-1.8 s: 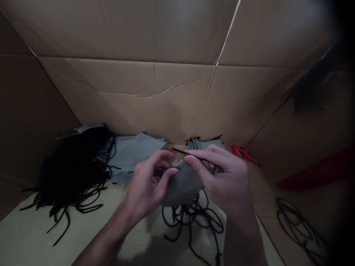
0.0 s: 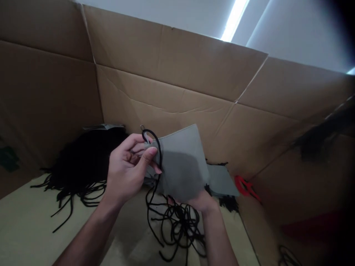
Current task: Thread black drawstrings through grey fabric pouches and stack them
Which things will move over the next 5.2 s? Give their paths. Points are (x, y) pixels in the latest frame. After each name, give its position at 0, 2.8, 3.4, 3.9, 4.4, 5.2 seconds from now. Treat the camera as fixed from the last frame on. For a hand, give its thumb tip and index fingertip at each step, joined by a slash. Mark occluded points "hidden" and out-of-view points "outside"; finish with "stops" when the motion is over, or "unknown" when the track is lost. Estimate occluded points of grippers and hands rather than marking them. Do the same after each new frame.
grey fabric pouch: (180, 164) (176, 156) (138, 139) (132, 139) (145, 162) (179, 166)
black drawstring: (159, 163) (141, 178) (91, 151) (98, 157) (149, 164) (174, 170)
metal threading needle: (144, 133) hidden (179, 180) (179, 195) (181, 200) (154, 143)
left hand: (160, 146)/(153, 144) (156, 148)/(155, 151) (112, 124)/(106, 132) (106, 119)/(95, 129) (143, 143)/(146, 142) (170, 156)/(170, 157)

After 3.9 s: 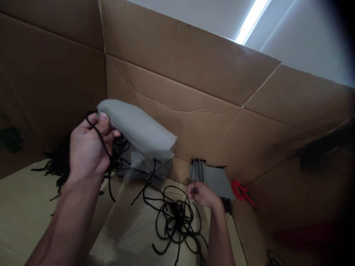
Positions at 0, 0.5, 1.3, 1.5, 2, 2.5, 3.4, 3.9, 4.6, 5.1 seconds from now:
grey fabric pouch: (139, 132) (148, 156) (183, 163) (181, 163) (172, 191) (168, 175) (193, 210) (190, 208) (188, 188) hidden
black drawstring: (104, 146) (152, 158) (177, 166) (176, 164) (184, 171) (204, 171) (208, 175) (207, 175) (209, 183) (201, 169)
metal threading needle: (176, 192) (178, 197) (159, 138) (160, 140) (173, 168) (162, 148) (188, 179) (190, 180) (192, 180) (192, 177)
left hand: (116, 109)/(103, 118) (147, 138)/(151, 136) (174, 152)/(175, 153) (172, 150)/(171, 159) (185, 163)/(177, 170) (167, 156)/(159, 165) (191, 188)/(183, 201) (189, 188)/(180, 201) (177, 186)/(188, 189) (179, 184)/(188, 181)
right hand: (183, 192)/(183, 189) (188, 194)/(194, 199) (180, 185)/(180, 188) (184, 175)/(179, 174) (181, 179)/(172, 178) (295, 196)/(261, 206) (207, 175)/(200, 164) (205, 175)/(198, 165) (201, 168)/(192, 173) (198, 170)/(190, 165)

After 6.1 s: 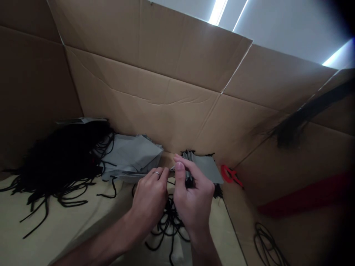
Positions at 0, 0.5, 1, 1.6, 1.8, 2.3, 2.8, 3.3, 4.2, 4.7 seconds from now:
grey fabric pouch: hidden hidden (159, 170) (174, 183) (142, 170) (140, 168) (141, 170) (162, 168) (169, 178) (174, 180)
black drawstring: (189, 180) (183, 167) (174, 173) (184, 182) (183, 179) (181, 181) (180, 179) (169, 167) (175, 167) (181, 166)
metal threading needle: (172, 168) (172, 169) (185, 170) (186, 168) (185, 165) (187, 166) (183, 165) hidden hidden hidden
left hand: (159, 179)/(170, 174) (159, 179)/(170, 173) (162, 166)/(169, 163) (163, 177)/(176, 181) (159, 177)/(173, 176) (157, 177)/(171, 175) (162, 173)/(171, 174) (155, 159)/(159, 155) (168, 169)/(167, 170) (170, 168)/(169, 169)
right hand: (180, 164)/(173, 158) (174, 160)/(174, 155) (207, 161)/(203, 162) (195, 159)/(190, 157) (198, 158)/(189, 155) (216, 156)/(191, 156) (197, 154)/(186, 156) (174, 182)/(165, 194) (182, 170)/(171, 173) (190, 170)/(184, 167)

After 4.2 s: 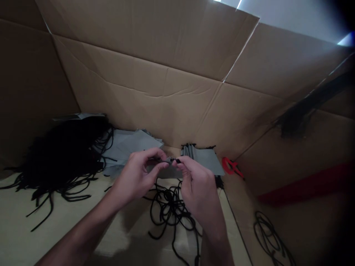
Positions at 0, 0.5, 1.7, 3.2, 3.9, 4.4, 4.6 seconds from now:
grey fabric pouch: (169, 171) (174, 174) (173, 176) (170, 178) (159, 188) (155, 178) (133, 167)
black drawstring: (175, 160) (181, 159) (182, 165) (177, 168) (172, 168) (172, 170) (171, 174)
metal threading needle: hidden hidden (177, 163) hidden (238, 176) (177, 164) (176, 165)
left hand: (168, 163)/(167, 164) (170, 161)/(169, 163) (169, 162)/(169, 164) (169, 163)/(169, 168) (163, 162)/(164, 168) (156, 158)/(160, 164) (161, 162)/(166, 168)
right hand: (182, 163)/(171, 167) (190, 163)/(183, 160) (187, 165)/(182, 168) (185, 167)/(177, 171) (178, 168)/(173, 172) (196, 163)/(192, 172) (179, 166)/(174, 173)

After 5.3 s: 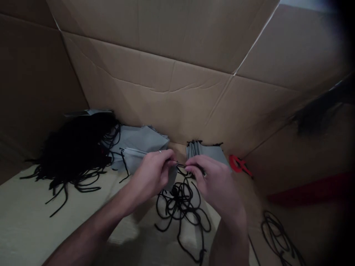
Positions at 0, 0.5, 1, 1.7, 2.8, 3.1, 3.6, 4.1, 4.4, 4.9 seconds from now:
grey fabric pouch: (141, 161) (153, 155) (187, 173) (181, 164) (158, 144) (177, 159) (184, 176) (179, 174) (178, 177) (182, 173)
black drawstring: (181, 170) (173, 172) (214, 149) (188, 154) (187, 163) (188, 159) (186, 167) (181, 165) (181, 162) (185, 164)
metal threading needle: (181, 164) (196, 154) (213, 142) hidden (187, 157) (189, 155) (190, 154) (187, 149) (188, 149) (190, 150)
left hand: (169, 161)/(175, 167) (185, 176)/(180, 180) (187, 169)/(190, 154) (172, 159)/(180, 157) (169, 160)/(185, 158) (170, 155)/(180, 156) (171, 155)/(178, 156) (169, 154)/(175, 153) (168, 153)/(173, 153) (171, 155)/(177, 154)
right hand: (192, 163)/(186, 169) (197, 157)/(192, 159) (191, 157)/(194, 159) (190, 157)/(190, 158) (194, 156)/(192, 162) (184, 163)/(194, 154) (196, 154)/(199, 149) (189, 154)/(199, 148) (192, 161)/(191, 154) (199, 153)/(193, 161)

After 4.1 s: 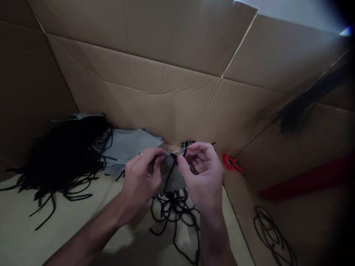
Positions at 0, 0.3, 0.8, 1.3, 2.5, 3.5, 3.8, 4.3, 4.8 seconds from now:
grey fabric pouch: (171, 176) (170, 179) (174, 174) (172, 171) (175, 206) (171, 190) (166, 189) (163, 184) (173, 174)
black drawstring: (172, 166) (172, 164) (176, 166) (174, 163) (177, 193) (165, 176) (160, 176) (177, 157) (179, 166)
metal threading needle: (177, 151) (179, 151) (181, 152) (179, 153) (194, 183) (178, 151) (169, 150) (162, 143) (175, 149)
left hand: (161, 156)/(166, 155) (160, 156)/(165, 156) (163, 157)/(169, 156) (161, 156)/(168, 157) (171, 173)/(190, 170) (164, 158)/(171, 162) (161, 155)/(167, 160) (155, 150)/(160, 153) (161, 155)/(169, 155)
right hand: (180, 155)/(189, 150) (183, 162)/(180, 155) (189, 155)/(183, 162) (191, 156)/(186, 161) (173, 161)/(175, 163) (183, 161)/(176, 169) (184, 171)/(167, 166) (213, 171)/(195, 181) (189, 155)/(178, 150)

